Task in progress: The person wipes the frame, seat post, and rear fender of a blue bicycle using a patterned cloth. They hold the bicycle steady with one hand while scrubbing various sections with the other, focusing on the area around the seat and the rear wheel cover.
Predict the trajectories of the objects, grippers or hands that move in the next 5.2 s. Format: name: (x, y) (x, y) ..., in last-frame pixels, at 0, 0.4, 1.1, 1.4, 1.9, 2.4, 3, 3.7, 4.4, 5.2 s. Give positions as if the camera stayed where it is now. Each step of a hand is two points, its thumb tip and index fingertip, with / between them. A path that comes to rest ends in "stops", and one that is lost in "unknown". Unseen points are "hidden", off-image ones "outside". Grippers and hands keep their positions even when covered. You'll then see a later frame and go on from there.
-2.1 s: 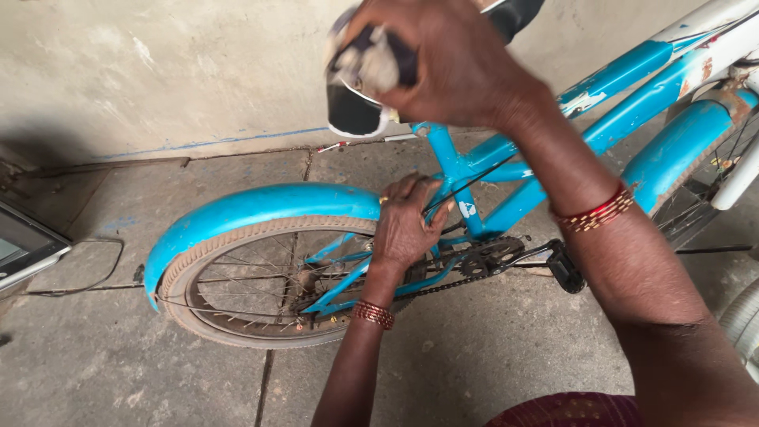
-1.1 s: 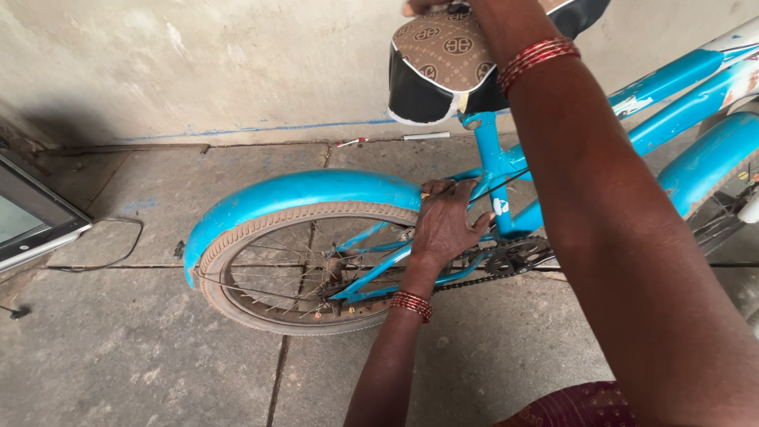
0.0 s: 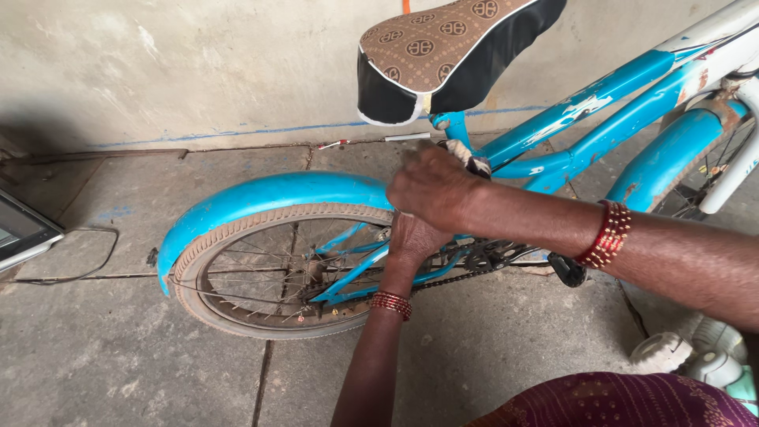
cream and dark checkered cloth: (466, 159) (376, 156) (389, 179) (389, 178) (297, 164) (305, 164) (322, 189) (226, 203) (184, 209) (168, 225)
left hand: (460, 216)/(445, 184) (464, 214)/(446, 192) (313, 177)/(312, 179) (286, 178)/(283, 183) (281, 195)/(241, 172) (338, 158)/(305, 116) (334, 193)/(319, 161) (235, 211)/(224, 189) (192, 206)/(185, 201) (171, 222)/(164, 218)
right hand: (422, 199)/(419, 195) (351, 154)/(354, 134) (395, 209)/(380, 159) (399, 203)/(373, 159) (307, 196)/(280, 148) (295, 200)/(287, 132) (352, 221)/(339, 194) (363, 231)/(331, 169) stops

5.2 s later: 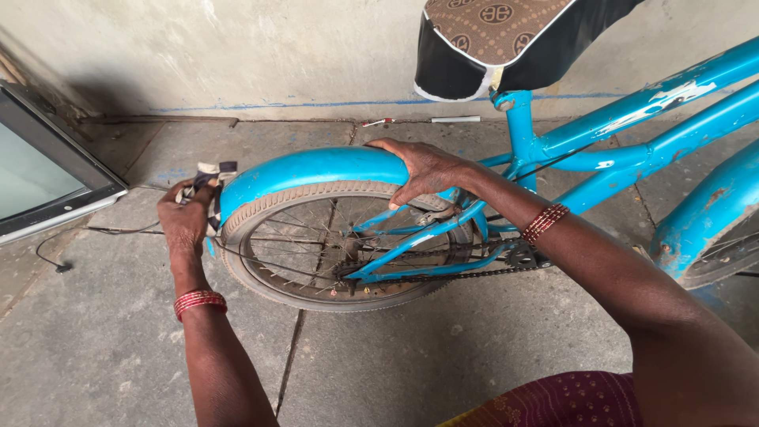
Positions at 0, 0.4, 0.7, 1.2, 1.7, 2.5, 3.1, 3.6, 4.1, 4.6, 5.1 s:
cream and dark checkered cloth: (206, 187) (171, 213) (195, 216) (154, 185) (237, 148) (262, 175) (376, 194) (383, 207) (288, 208) (291, 212) (308, 209)
left hand: (209, 185)/(203, 181) (153, 208)/(158, 206) (190, 214)/(191, 215) (147, 172)/(144, 176) (208, 122)/(226, 117) (231, 117)/(237, 124) (245, 133)/(270, 141) (416, 225)/(409, 191) (245, 205)/(257, 194) (220, 153)/(248, 145) (251, 156)/(259, 155)
right hand: (395, 212)/(370, 147) (396, 210)/(371, 145) (395, 210)/(370, 146) (395, 210)/(370, 148) (395, 211)/(371, 147) (389, 211)/(367, 142) (370, 133)/(353, 126) (386, 96)/(355, 83) (406, 103)/(378, 94) (378, 184)/(358, 172) (391, 214)/(372, 205)

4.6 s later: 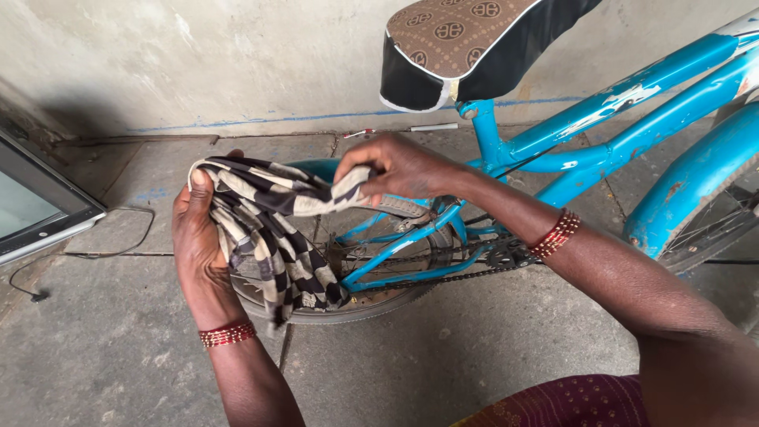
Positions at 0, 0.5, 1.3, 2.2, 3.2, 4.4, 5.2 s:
cream and dark checkered cloth: (273, 225) (290, 222) (322, 223) (343, 213) (314, 210) (317, 181) (298, 178)
left hand: (199, 172)/(227, 162) (231, 173)/(240, 172) (301, 168)/(300, 163) (348, 192)/(337, 151) (298, 161)/(307, 152) (337, 201)/(330, 179) (297, 163)/(287, 146)
right hand: (358, 193)/(337, 183) (371, 222)/(353, 214) (362, 209)/(336, 183) (346, 160)/(330, 132) (345, 188)/(313, 142) (335, 178)/(325, 158) (337, 166)/(325, 100)

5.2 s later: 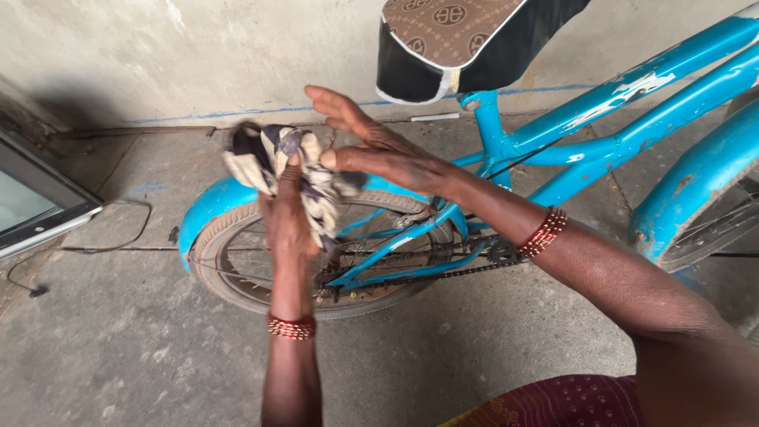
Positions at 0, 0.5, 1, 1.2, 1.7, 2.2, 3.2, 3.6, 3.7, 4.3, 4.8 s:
cream and dark checkered cloth: (291, 176) (224, 162) (194, 220) (194, 229) (340, 144) (419, 171) (350, 158) (212, 202) (198, 214) (186, 236) (208, 204)
left hand: (289, 160)/(279, 142) (243, 170)/(201, 164) (184, 187)/(184, 185) (194, 182)/(190, 189) (353, 147)/(339, 139) (426, 180)/(414, 158) (361, 166)/(367, 146) (242, 161)/(252, 157) (224, 175)/(233, 167) (202, 206)/(210, 196) (231, 168)/(231, 168)
right hand: (330, 163)/(316, 94) (384, 186)/(401, 173) (406, 218)/(389, 166) (408, 220)/(389, 166) (406, 206)/(400, 168) (436, 172)/(436, 167) (433, 171)/(432, 174) (426, 171)/(426, 174) (422, 172)/(425, 177) (414, 172)/(415, 175) (414, 170)/(416, 174)

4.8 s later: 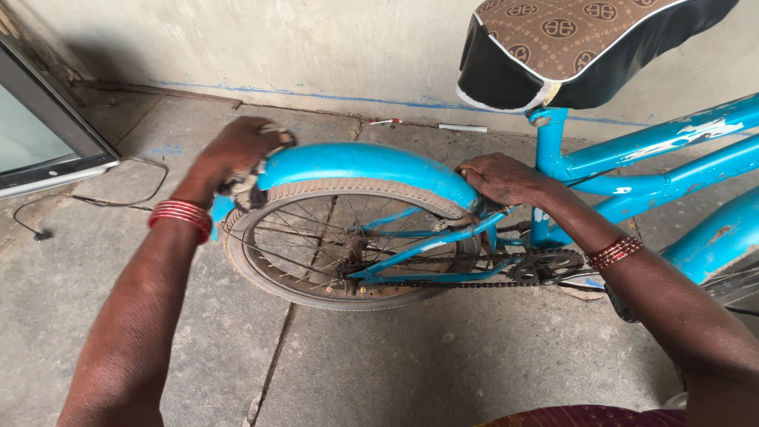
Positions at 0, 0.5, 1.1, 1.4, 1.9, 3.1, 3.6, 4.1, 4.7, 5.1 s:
cream and dark checkered cloth: (255, 172) (403, 160) (420, 172) (425, 164) (292, 170) (212, 207) (204, 214) (213, 224) (207, 213) (291, 143)
left hand: (285, 140)/(282, 140) (410, 172)/(411, 145) (448, 191)/(465, 168) (450, 179)/(452, 163) (333, 130)/(317, 138) (249, 166)/(243, 167) (218, 169)/(215, 178) (215, 188)/(211, 179) (209, 171)/(196, 183) (338, 128)/(320, 118)
right hand: (464, 173)/(462, 178) (464, 173)/(470, 184) (475, 164)/(473, 156) (476, 164)/(474, 157) (470, 163)/(474, 171) (473, 165)/(473, 173) (472, 164)/(469, 170) stops

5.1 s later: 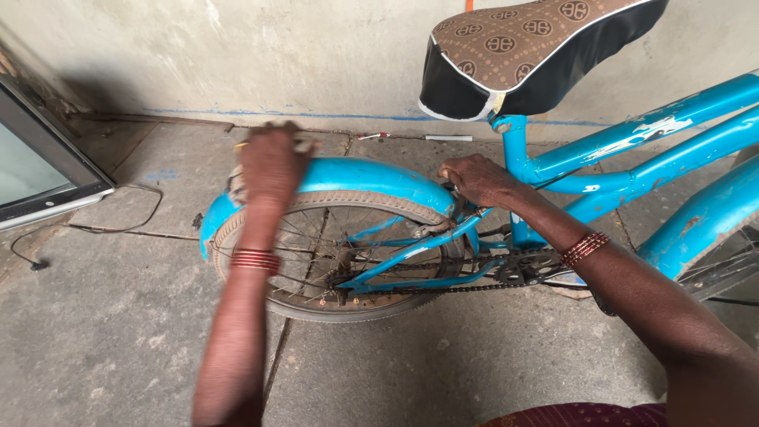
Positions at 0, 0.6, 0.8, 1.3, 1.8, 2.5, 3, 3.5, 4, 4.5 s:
cream and dark checkered cloth: (270, 160) (413, 164) (385, 152) (428, 163) (415, 169) (410, 159) (377, 169) (426, 166) stops
left hand: (315, 144)/(297, 136) (444, 193)/(450, 175) (427, 171)/(417, 151) (431, 114)/(422, 101) (385, 158)/(364, 135) (352, 141)/(337, 163) stops
right hand: (446, 170)/(443, 175) (452, 152)/(446, 139) (451, 161)/(445, 150) (458, 134)/(440, 110) (432, 180)/(411, 136) (420, 171)/(403, 134) (399, 180)/(371, 139) (430, 174)/(419, 137) (444, 177)/(435, 145) (442, 177)/(428, 144)

